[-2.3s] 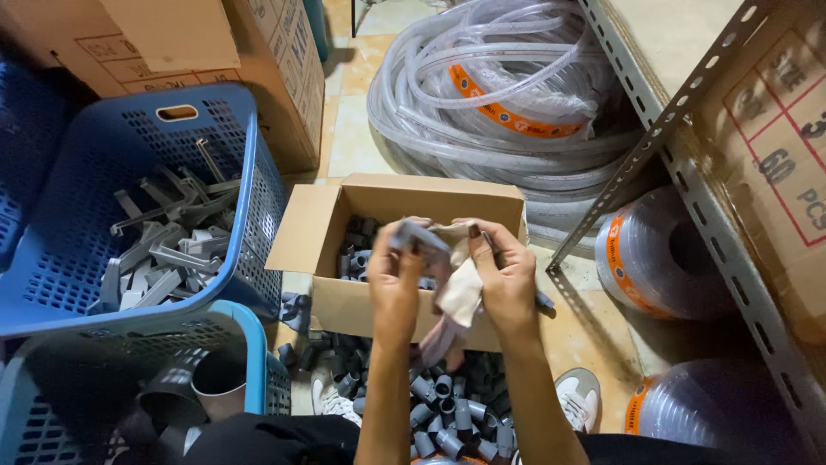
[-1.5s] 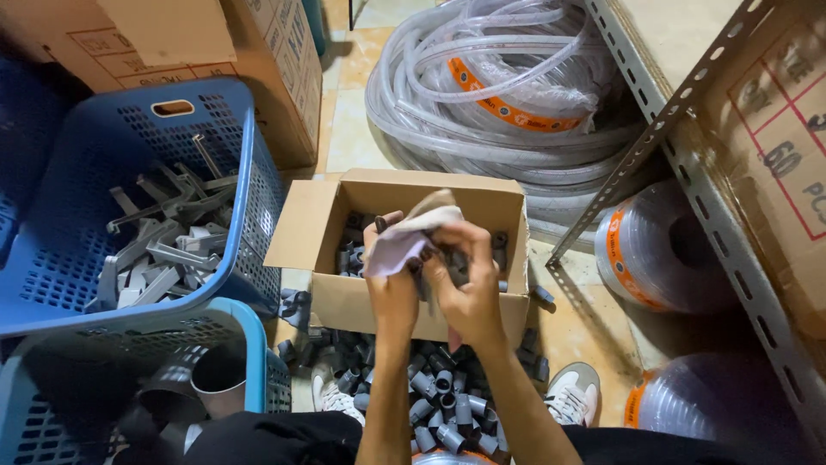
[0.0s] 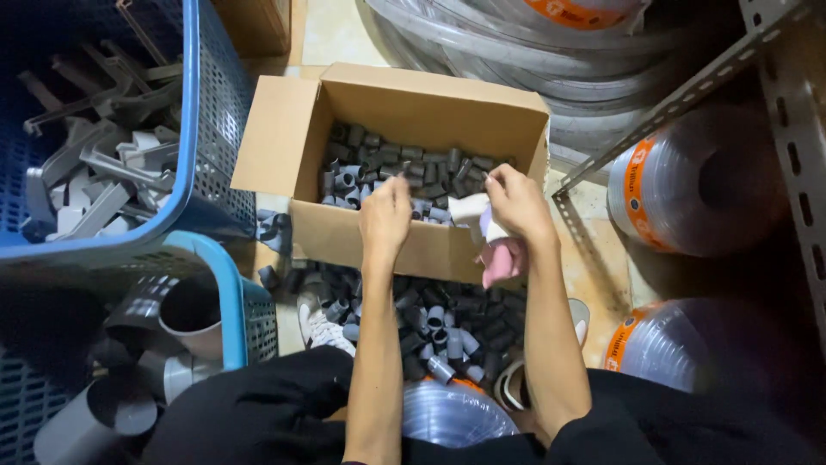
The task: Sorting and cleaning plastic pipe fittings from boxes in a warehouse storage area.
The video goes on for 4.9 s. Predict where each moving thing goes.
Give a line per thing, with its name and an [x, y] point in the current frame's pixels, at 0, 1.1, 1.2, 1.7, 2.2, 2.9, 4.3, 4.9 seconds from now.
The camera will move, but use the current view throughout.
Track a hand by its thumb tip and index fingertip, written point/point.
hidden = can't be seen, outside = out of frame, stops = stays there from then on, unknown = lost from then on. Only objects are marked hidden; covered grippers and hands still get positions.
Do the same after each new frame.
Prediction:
pink, white and lilac cleaning rag: [490, 239] [439, 199] [439, 191] [458, 258] [452, 249] [429, 177] [442, 186] [460, 211]
left hand: [400, 183]/[404, 199] [408, 181]/[385, 172] [407, 172]/[389, 157] [436, 200]/[437, 182] [429, 191]/[439, 195] [432, 186]/[422, 198] [479, 192]/[462, 191] [534, 224]/[405, 133]
right hand: [488, 184]/[488, 183] [425, 158]/[428, 162] [443, 140]/[434, 152] [459, 178]/[450, 207] [440, 227]/[451, 242] [456, 189]/[428, 207] [501, 188]/[474, 224] [517, 199]/[493, 238]

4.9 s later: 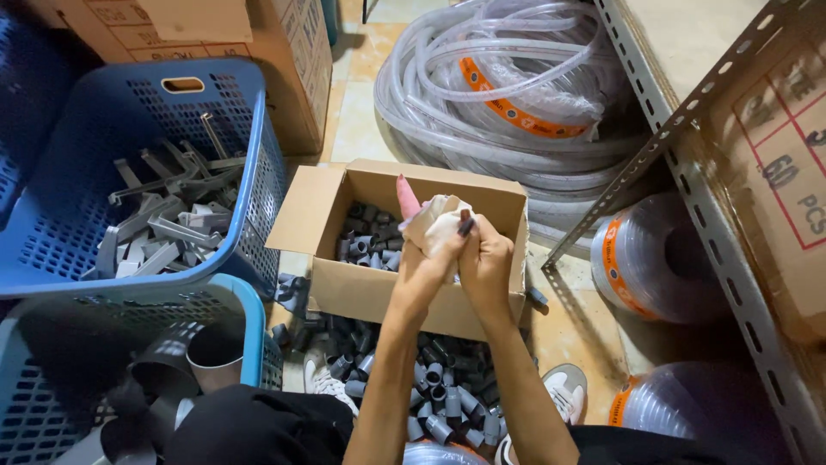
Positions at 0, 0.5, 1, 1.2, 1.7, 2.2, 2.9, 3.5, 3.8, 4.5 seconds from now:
pink, white and lilac cleaning rag: [434, 226] [425, 228] [423, 260] [428, 256] [434, 248] [411, 217] [367, 234] [473, 224] [406, 219] [414, 266]
left hand: [476, 227]/[401, 182] [449, 233]/[439, 221] [446, 260]/[426, 248] [435, 259]/[420, 246] [423, 231]/[426, 229] [406, 229]/[399, 215] [366, 229]/[356, 230] [399, 227]/[386, 225] [402, 221]/[396, 217] [398, 229]/[413, 204]
right hand: [469, 217]/[458, 247] [455, 240]/[456, 209] [448, 264]/[444, 260] [459, 259]/[452, 259] [459, 233]/[453, 235] [407, 215]/[414, 209] [365, 245]/[362, 232] [492, 189]/[490, 194] [425, 219]/[401, 205] [412, 236]/[394, 250]

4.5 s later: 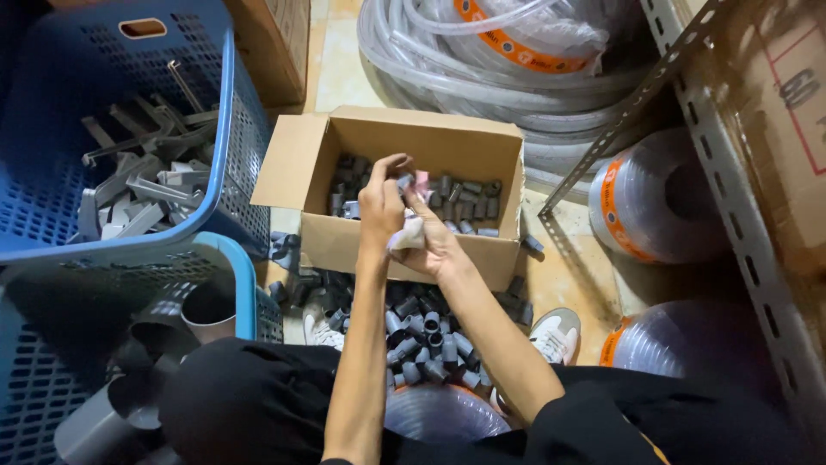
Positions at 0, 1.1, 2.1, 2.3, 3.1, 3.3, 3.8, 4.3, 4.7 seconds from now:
pink, white and lilac cleaning rag: [412, 222] [411, 167] [432, 323] [432, 341] [420, 261] [438, 281] [430, 263] [417, 239] [439, 318]
left hand: [393, 183]/[408, 155] [375, 179]/[377, 175] [382, 258]/[383, 263] [391, 315]/[388, 314] [396, 230]/[403, 232] [376, 251]/[389, 262] [388, 314]/[384, 312] [383, 223]/[386, 212] [395, 283]/[383, 287]
right hand: [408, 191]/[390, 206] [390, 198]/[387, 169] [417, 316]/[414, 295] [416, 344]/[413, 302] [416, 248]/[417, 256] [430, 250]/[425, 259] [390, 326]/[391, 302] [414, 209]/[419, 199] [416, 308]/[411, 283]

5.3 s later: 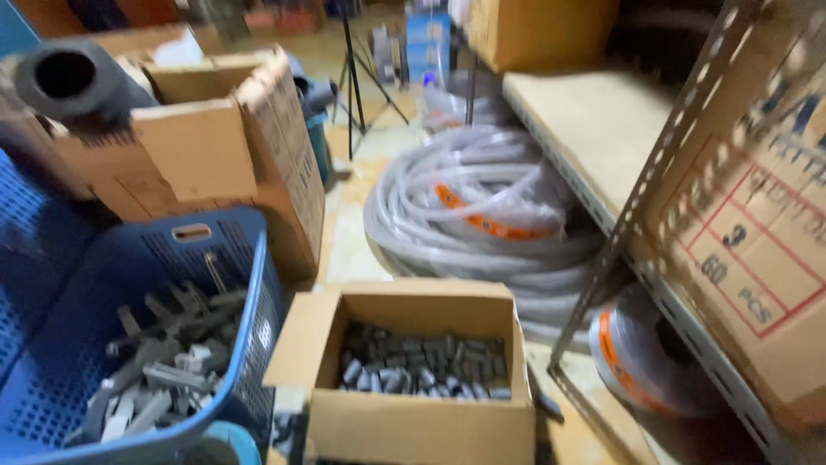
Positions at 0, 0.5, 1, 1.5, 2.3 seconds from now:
pink, white and lilac cleaning rag: [425, 461] [404, 437] [442, 437] [453, 429] hidden
small grey PVC fitting: hidden [393, 464] [407, 400] hidden hidden
right hand: [411, 456]/[412, 434] [404, 409]/[415, 411] [410, 408]/[416, 403] [430, 395]/[438, 402] outside

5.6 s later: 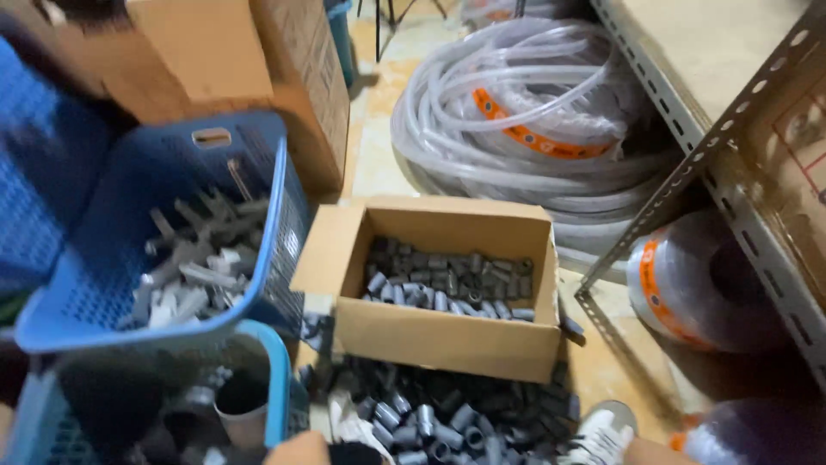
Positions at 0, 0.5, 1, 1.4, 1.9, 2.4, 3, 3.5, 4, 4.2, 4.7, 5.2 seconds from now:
pink, white and lilac cleaning rag: hidden hidden [694, 373] [566, 391] [483, 403] [435, 410] [498, 264] [491, 342] [473, 364] [467, 372] [452, 392] [467, 383]
small grey PVC fitting: hidden hidden hidden hidden hidden hidden [418, 275] [427, 293] hidden hidden hidden hidden

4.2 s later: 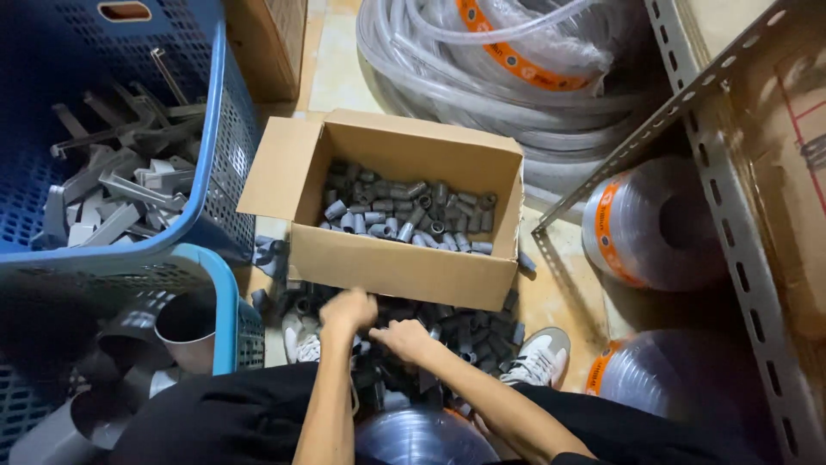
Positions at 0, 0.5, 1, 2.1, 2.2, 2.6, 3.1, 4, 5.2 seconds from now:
pink, white and lilac cleaning rag: [435, 304] [418, 321] [433, 313] [431, 258] [429, 244] [430, 293] [430, 341] [425, 362] [424, 251]
small grey PVC fitting: hidden hidden hidden [412, 209] [406, 230] hidden hidden hidden hidden
left hand: [371, 298]/[362, 308] [394, 301]/[379, 302] [357, 298]/[348, 300] [402, 217]/[396, 205] [396, 219]/[380, 197] [393, 323]/[387, 313] [402, 337]/[393, 325] [396, 344]/[401, 334] [387, 215]/[377, 206]
right hand: [387, 343]/[376, 334] [387, 277]/[384, 286] [403, 282]/[404, 284] [423, 212]/[428, 199] [427, 211]/[431, 200] [417, 329]/[417, 318] [409, 343]/[421, 325] [415, 370]/[420, 338] [425, 213]/[427, 199]

